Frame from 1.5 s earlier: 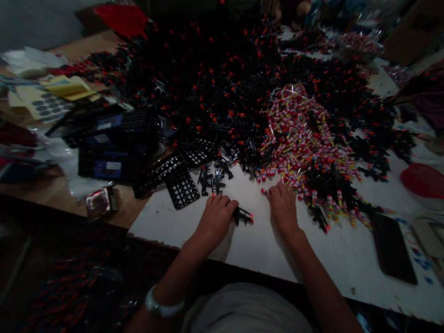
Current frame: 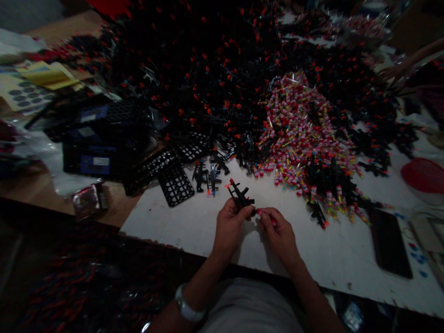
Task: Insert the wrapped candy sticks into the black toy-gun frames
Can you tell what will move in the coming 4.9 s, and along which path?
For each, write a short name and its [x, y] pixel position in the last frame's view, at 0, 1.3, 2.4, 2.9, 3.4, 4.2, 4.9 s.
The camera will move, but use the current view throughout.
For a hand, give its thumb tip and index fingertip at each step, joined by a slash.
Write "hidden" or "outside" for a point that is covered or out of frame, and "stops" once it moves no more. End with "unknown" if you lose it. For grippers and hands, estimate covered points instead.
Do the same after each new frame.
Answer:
black toy gun: [212, 179] [232, 187] [234, 201] [231, 198] [234, 197] [243, 204] [237, 203]
bunch of pink wrapped candy sticks: hidden hidden hidden [269, 181] [265, 187] [267, 200] [272, 211]
left hand: [251, 207]/[248, 204] [231, 201]/[234, 197] [235, 204]/[235, 195] [232, 201]/[233, 197] [235, 201]/[237, 198] [239, 210]/[246, 207] [254, 210]/[252, 209]
right hand: [262, 216]/[257, 216] [292, 188]/[280, 177] [267, 178]/[263, 175] [272, 177]/[266, 170] [265, 179]/[262, 176] [258, 201]/[256, 205] [264, 215]/[265, 212]

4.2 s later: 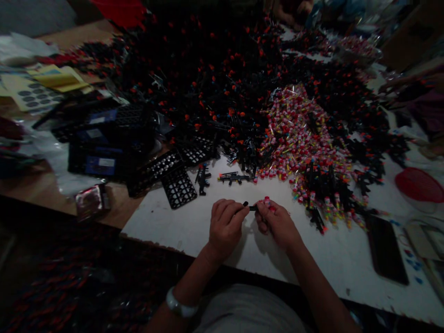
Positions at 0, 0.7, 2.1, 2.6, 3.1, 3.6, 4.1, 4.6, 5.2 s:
black toy gun: [247, 207] [240, 206] [250, 216] [259, 212] hidden hidden hidden hidden hidden
black toy gun: [234, 178] [234, 178] [234, 178] [234, 178] [234, 178] [239, 189] [242, 204] [252, 209] [248, 200]
bunch of pink wrapped candy sticks: [269, 204] [274, 215] [276, 232] [282, 226] [297, 223] [286, 220] [297, 220] hidden hidden
left hand: [242, 213]/[249, 210] [257, 213]/[255, 212] [264, 222]/[261, 224] [260, 221]/[261, 220] [230, 190]/[231, 187] [239, 194]/[236, 188] [241, 208]/[241, 204] [252, 212]/[252, 206] [253, 205]/[249, 204]
right hand: [261, 204]/[258, 209] [266, 218]/[267, 216] [268, 234]/[272, 225] [285, 227]/[282, 216] [289, 223]/[291, 219] [284, 224]/[287, 217] [304, 218]/[305, 222] [284, 214]/[288, 218] [280, 214]/[284, 215]

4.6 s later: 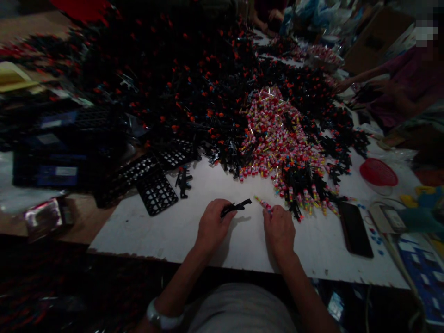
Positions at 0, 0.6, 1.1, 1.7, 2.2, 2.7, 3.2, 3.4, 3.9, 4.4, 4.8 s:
black toy gun: [234, 207] [230, 199] [226, 204] [225, 202] [226, 208] [236, 205] [225, 213] [225, 214] [225, 212] hidden hidden
black toy gun: [183, 181] [183, 181] [183, 181] [183, 181] [183, 181] [183, 181] [183, 181] [183, 181] [183, 181] [192, 177] [220, 206]
bunch of pink wrapped candy sticks: hidden hidden [265, 194] [260, 200] [253, 203] [264, 206] [259, 220] [258, 220] [253, 229] [296, 206] [255, 210]
pink and yellow wrapped candy stick: [264, 204] [258, 204] [246, 201] [246, 201] hidden hidden hidden hidden hidden hidden hidden
left hand: [235, 210]/[235, 205] [235, 204]/[231, 203] [230, 209]/[228, 207] [228, 208]/[227, 207] [223, 212]/[226, 207] [228, 215]/[219, 196] [241, 215]/[239, 215] [240, 215]/[238, 214] [240, 215]/[238, 219] [208, 193]/[204, 181] [221, 213]/[215, 207]
right hand: [266, 210]/[271, 213] [263, 210]/[267, 210] [263, 195]/[264, 192] [259, 204]/[263, 202] [252, 205]/[252, 204] [254, 207]/[254, 210] [252, 222]/[251, 219] [251, 221]/[250, 219] [249, 231]/[243, 227] [287, 203]/[287, 193] [249, 214]/[247, 206]

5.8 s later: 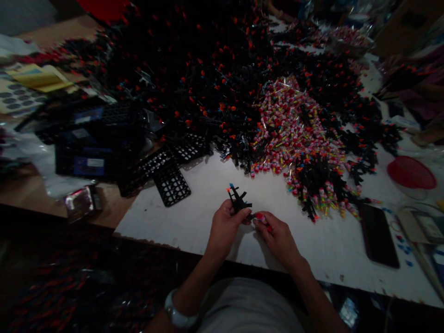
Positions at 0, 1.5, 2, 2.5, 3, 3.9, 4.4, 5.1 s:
black toy gun: hidden hidden hidden hidden hidden [261, 198] [244, 198] [243, 202]
bunch of pink wrapped candy sticks: [262, 220] [264, 221] [285, 176] [261, 177] [259, 186] [275, 205] [260, 215] [266, 215]
left hand: [250, 208]/[244, 206] [258, 208]/[253, 205] [258, 162]/[260, 149] [237, 183]/[239, 174] [242, 187]/[243, 182] [241, 197]/[246, 210] [252, 210]/[250, 207] [255, 210]/[251, 206]
right hand: [257, 223]/[253, 220] [259, 220]/[259, 223] [292, 175]/[287, 162] [266, 180]/[259, 169] [260, 183]/[255, 178] [265, 202]/[260, 196] [263, 219]/[261, 212] [268, 217]/[262, 215]

